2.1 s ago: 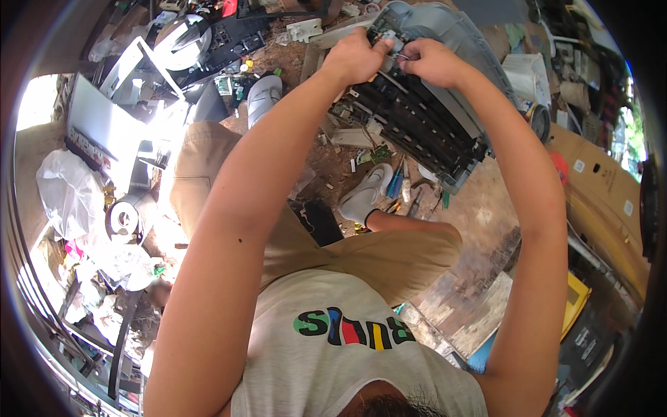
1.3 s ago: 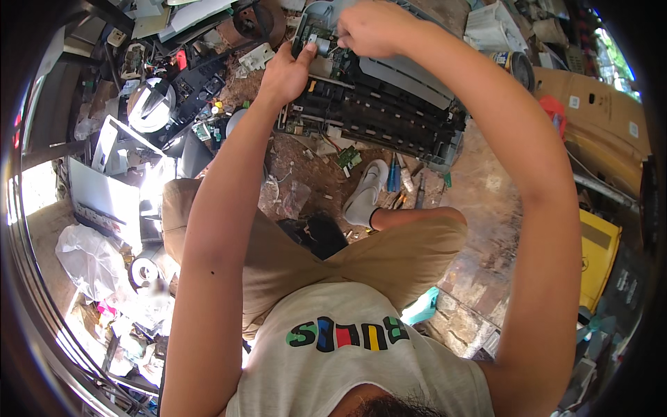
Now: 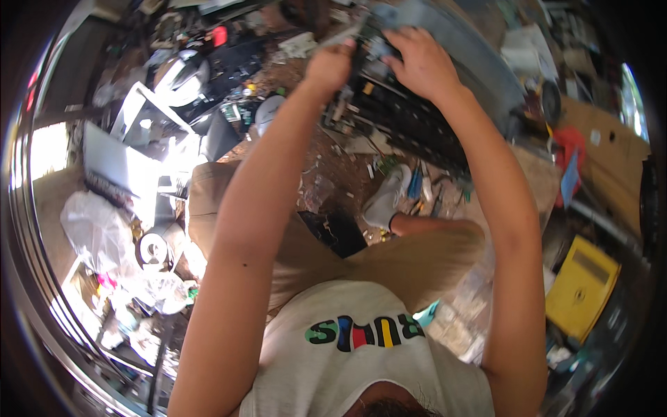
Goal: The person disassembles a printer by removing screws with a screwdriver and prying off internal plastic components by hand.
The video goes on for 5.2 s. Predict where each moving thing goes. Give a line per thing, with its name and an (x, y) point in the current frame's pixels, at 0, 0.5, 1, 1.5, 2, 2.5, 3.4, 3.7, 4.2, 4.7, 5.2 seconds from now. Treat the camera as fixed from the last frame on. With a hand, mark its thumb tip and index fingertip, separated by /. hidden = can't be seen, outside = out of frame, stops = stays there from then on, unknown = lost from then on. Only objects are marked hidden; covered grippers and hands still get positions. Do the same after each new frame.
gray printer chassis: (427, 94) (430, 109) (417, 95) (412, 95) (405, 85) (406, 80) (426, 93) (421, 98) (424, 93) (435, 96) (433, 80)
small black plastic bracket: hidden (328, 55) (318, 49) (300, 41) (272, 43) (249, 46) hidden hidden hidden hidden hidden
left hand: (348, 38)/(347, 50) (353, 69)/(327, 49) (344, 63)/(313, 45) (323, 48)/(300, 41) (295, 48)/(281, 42) (258, 48)/(248, 43) (335, 111)/(317, 99) (331, 112)/(317, 97) (326, 110)/(311, 94) (320, 102)/(321, 97) (339, 57)/(330, 70)
right hand: (386, 59)/(388, 33) (487, 185)/(488, 181) (468, 170)/(466, 167) (469, 171)/(468, 170) (467, 166)/(467, 163) (470, 168)/(471, 167) (469, 168)/(471, 165) (470, 168)/(471, 166) (473, 169)/(477, 165) (336, 108)/(360, 88) (363, 117)/(370, 67)

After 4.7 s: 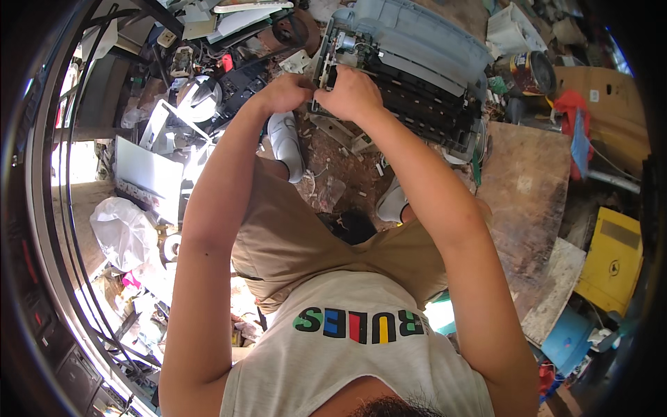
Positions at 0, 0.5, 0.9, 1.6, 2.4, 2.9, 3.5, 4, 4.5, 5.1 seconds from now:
gray printer chassis: (406, 73) (416, 64) (417, 66) (413, 84) (403, 73) (385, 72) (405, 67) (387, 71) stops
roller assembly with white gears: (401, 94) (390, 92) (376, 93) (416, 74) (531, 124) (490, 152) (408, 79) (523, 115) (547, 157) (563, 213)
long black plastic guide bar: (401, 102) hidden hidden hidden (517, 131) (481, 151) (445, 103) (511, 113) (530, 153) (545, 204)
left hand: (311, 95)/(313, 93) (324, 60)/(322, 74) (320, 59)/(322, 73) (325, 54)/(324, 69) (321, 56)/(314, 71) (308, 56)/(300, 69) (310, 63)/(318, 65) (309, 56)/(305, 65) (312, 56)/(306, 66) (306, 52)/(312, 62)
right hand: (321, 94)/(342, 78) (350, 104)/(349, 62) (350, 98)/(348, 58) (418, 100)/(406, 43) (557, 148)/(562, 98) (525, 175)/(525, 157) (361, 104)/(372, 58) (564, 118)/(563, 93) (590, 175)/(589, 150) (612, 241)/(615, 219)

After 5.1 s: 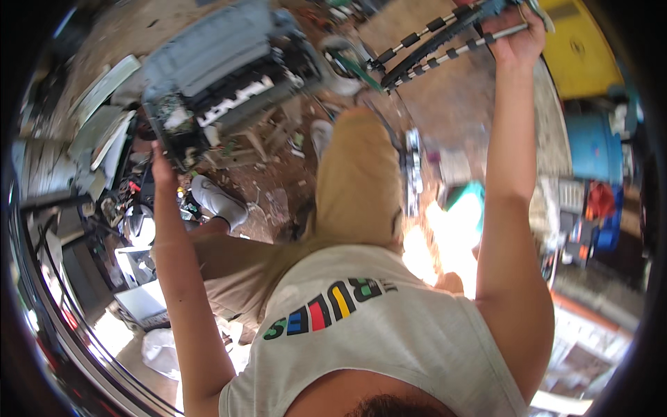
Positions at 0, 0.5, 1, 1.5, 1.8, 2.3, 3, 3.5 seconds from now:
gray printer chassis: (229, 83) (212, 81) (223, 76) stops
roller assembly with white gears: (459, 36) (506, 164) (534, 153) (535, 21) outside (324, 62) (36, 200) (129, 306)
long black plastic guide bar: (432, 47) (484, 180) (506, 172) (468, 39) (113, 189) (94, 238) hidden hidden
left hand: (154, 141)/(169, 139) (138, 146)/(153, 145) (174, 116)/(163, 105) (414, 111)/(407, 64) (125, 208)/(132, 191) (91, 235)/(107, 232) (107, 191)/(57, 190) (147, 301)/(149, 311)
right hand: (524, 7)/outside (540, 143)/(532, 126) (576, 131)/(564, 106) unknown

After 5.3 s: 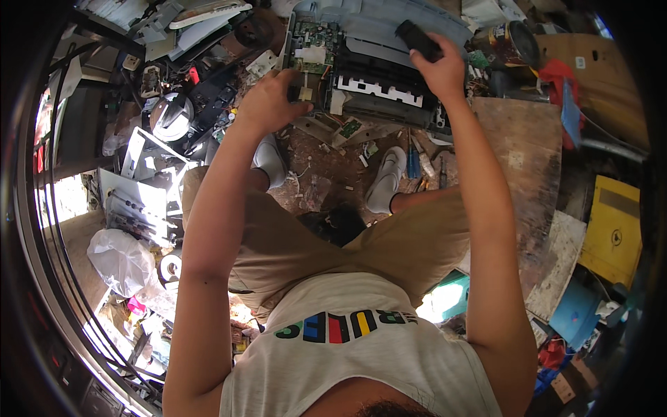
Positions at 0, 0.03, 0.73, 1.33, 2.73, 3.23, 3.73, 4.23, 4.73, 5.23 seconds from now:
gray printer chassis: (375, 63) (377, 63) (373, 59) (374, 49) (376, 66) (376, 67) (375, 69) (381, 67) (379, 65) (369, 72)
black rectangular plastic housing: (418, 40) (425, 37) (420, 53) (375, 65) hidden hidden hidden hidden hidden hidden
left hand: (305, 106)/(294, 74) (305, 106)/(294, 74) (302, 122)/(299, 89) (307, 120)/(302, 97) (288, 107)/(289, 86) (291, 117)/(291, 100) (289, 116)/(290, 98) (294, 93)/(291, 90) (293, 106)/(284, 108) (282, 121)/(274, 123)
right hand: (419, 48)/(426, 34) (428, 47)/(429, 36) (445, 59)/(421, 59) (398, 59)/(376, 69) (350, 139)/(355, 121) (320, 120)/(319, 92) (312, 121)/(310, 95) (301, 116)/(300, 100) (310, 125)/(315, 98) (318, 112)/(309, 99)

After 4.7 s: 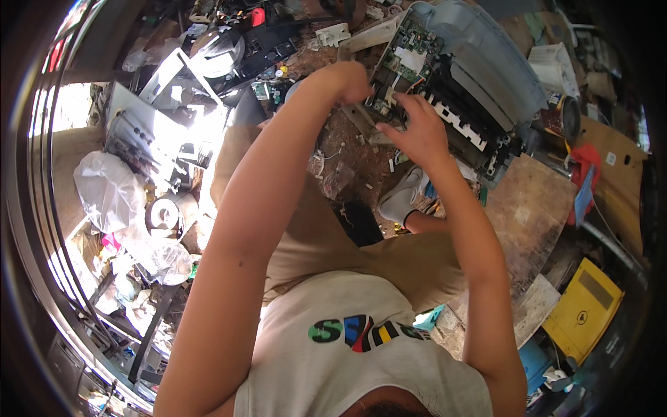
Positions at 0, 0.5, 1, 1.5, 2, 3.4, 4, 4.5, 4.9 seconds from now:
left hand: (370, 95)/(356, 92) (356, 107)/(346, 105) (357, 103)/(347, 99) (359, 106)/(348, 100) (357, 108)/(350, 101) (358, 102)/(349, 96) (353, 99)/(349, 96) (356, 101)/(350, 96) (382, 121)/(358, 84)
right hand: (384, 125)/(399, 100) (399, 116)/(396, 99) (400, 105)/(383, 101) (401, 106)/(385, 100) (399, 114)/(395, 95) (414, 112)/(417, 112) (398, 102)/(396, 92) (397, 104)/(396, 95) (392, 110)/(400, 101)

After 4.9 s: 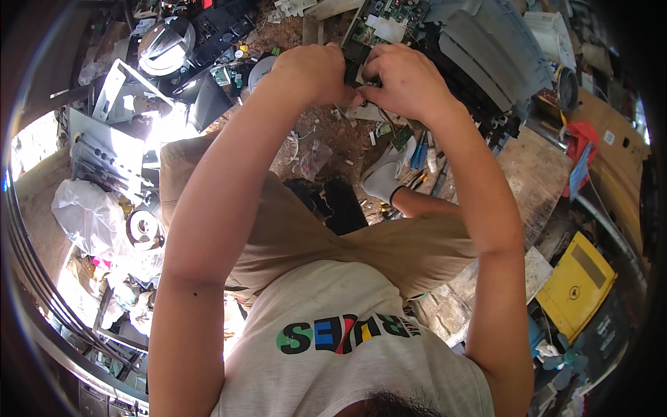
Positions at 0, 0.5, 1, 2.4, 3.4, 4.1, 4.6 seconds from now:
gray printer chassis: (446, 63) (451, 63) (449, 61) (446, 72) (445, 80) (396, 12) (432, 70)
small green circuit board with wires: (401, 138) (401, 138) (402, 136) (442, 109) hidden hidden hidden
left hand: (354, 105)/(322, 62) (357, 94)/(321, 60) (359, 91)/(323, 60) (350, 89)/(326, 60) (387, 80)/(374, 45) (318, 26)/(308, 8) (376, 17)/(364, 16)
right hand: (364, 91)/(374, 78) (365, 86)/(368, 75) (383, 72)/(382, 63) (440, 101)/(438, 98) (514, 200)/(524, 192) (385, 225)/(391, 224) (378, 231)/(382, 229)

